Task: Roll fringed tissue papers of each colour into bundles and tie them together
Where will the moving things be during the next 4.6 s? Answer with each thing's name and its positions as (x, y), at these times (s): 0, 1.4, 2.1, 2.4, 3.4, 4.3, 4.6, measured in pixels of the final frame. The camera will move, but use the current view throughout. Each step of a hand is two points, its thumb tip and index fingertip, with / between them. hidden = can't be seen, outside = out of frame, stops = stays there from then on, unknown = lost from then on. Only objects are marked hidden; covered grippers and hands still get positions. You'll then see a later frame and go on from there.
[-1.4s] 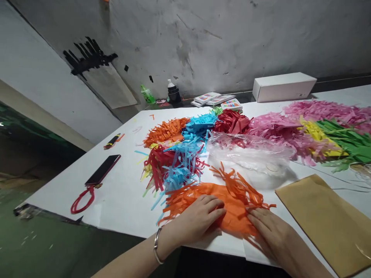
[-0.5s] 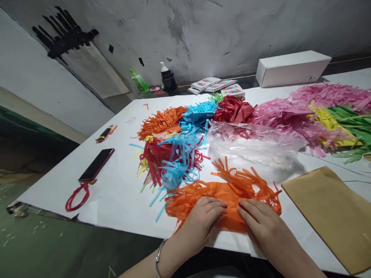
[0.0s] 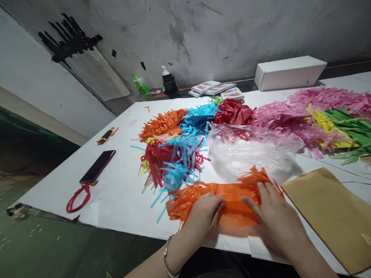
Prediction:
orange fringed tissue paper (tassel): (232, 201) (231, 194) (231, 196) (231, 198) (228, 199) (225, 196) (224, 197)
left hand: (221, 204)/(225, 208) (224, 192)/(223, 186) (219, 195)/(218, 200) (219, 187)/(215, 195) (208, 199)/(212, 198) (173, 180)/(177, 168) (190, 188)/(190, 181)
right hand: (246, 196)/(253, 182) (245, 205)/(242, 212) (252, 201)/(246, 206) (248, 189)/(249, 195) (251, 212)/(246, 211) (253, 217)/(246, 212) (252, 213)/(245, 211)

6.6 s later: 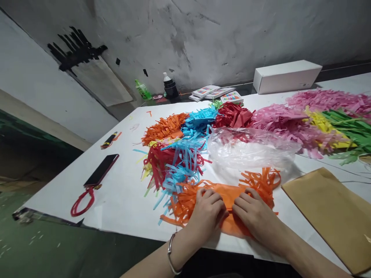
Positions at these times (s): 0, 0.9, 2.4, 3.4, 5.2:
orange fringed tissue paper (tassel): (230, 210) (235, 204) (278, 202) (260, 217) hidden
orange fringed tissue paper sheet: (231, 226) (231, 226) (222, 197) (181, 148) (181, 148)
left hand: (227, 209)/(225, 213) (232, 211)/(229, 213) (241, 184)/(241, 180) (263, 207)/(257, 214) (231, 147)/(235, 149)
right hand: (238, 209)/(239, 218) (241, 210)/(238, 215) (298, 238)/(267, 215) (266, 210)/(261, 197) unknown

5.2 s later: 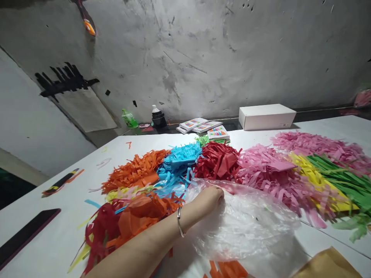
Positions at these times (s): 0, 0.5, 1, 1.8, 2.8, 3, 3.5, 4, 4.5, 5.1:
left hand: (216, 202)/(222, 205) (229, 202)/(228, 202) (241, 224)/(237, 215) (249, 251)/(245, 245) (234, 229)/(240, 231) (224, 201)/(228, 203) (227, 211)/(232, 213) (245, 235)/(240, 231) (258, 267)/(246, 251) (255, 270)/(244, 253)

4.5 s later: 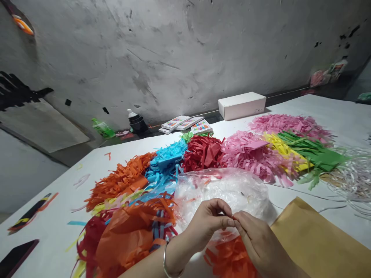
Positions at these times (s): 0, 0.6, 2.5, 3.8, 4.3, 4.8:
orange fringed tissue paper (tassel): (231, 255) (234, 255) outside (145, 257) stops
orange fringed tissue paper sheet: (128, 236) (128, 236) outside outside outside outside
left hand: (239, 226)/(231, 218) (237, 228)/(230, 221) (49, 253)/(74, 245) outside outside outside
right hand: (237, 222)/(235, 237) (236, 224)/(230, 230) outside outside outside outside

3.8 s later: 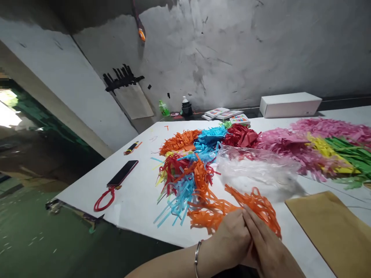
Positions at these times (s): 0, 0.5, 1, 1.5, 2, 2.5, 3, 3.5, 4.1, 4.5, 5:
orange fringed tissue paper sheet: (233, 212) (243, 222) (243, 223) (245, 222) (246, 221) (243, 220) (241, 219) (243, 221) (240, 221) (243, 225) (243, 223)
left hand: (254, 234)/(260, 238) (234, 239)/(240, 244) (238, 238)/(239, 244) (234, 220)/(237, 225) (230, 214)/(230, 216) (231, 216)/(230, 216) (234, 221)/(238, 225) (232, 222)/(238, 225) (234, 225)/(240, 228) (231, 229)/(236, 232) (229, 215)/(225, 221)
right hand: (260, 242)/(246, 218) (264, 250)/(253, 236) (260, 244)/(255, 245) (258, 226)/(257, 224) (258, 212)/(258, 219) (255, 225)/(251, 226) (252, 229)/(245, 223) (259, 231)/(253, 225) (253, 236)/(243, 227) (263, 234)/(255, 234) (259, 216)/(259, 222)

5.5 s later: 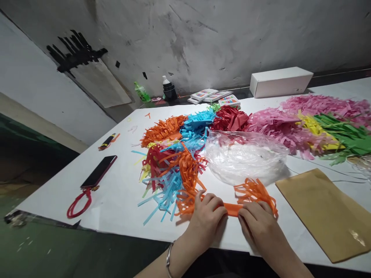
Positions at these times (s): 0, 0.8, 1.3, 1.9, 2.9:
left hand: (226, 212)/(227, 214) (224, 214)/(228, 216) (223, 212)/(225, 217) (219, 208)/(220, 211) (224, 210)/(224, 213)
right hand: (241, 213)/(238, 220) (236, 213)/(232, 222) (251, 213)/(249, 216) (254, 207)/(253, 210) (248, 213)/(243, 218)

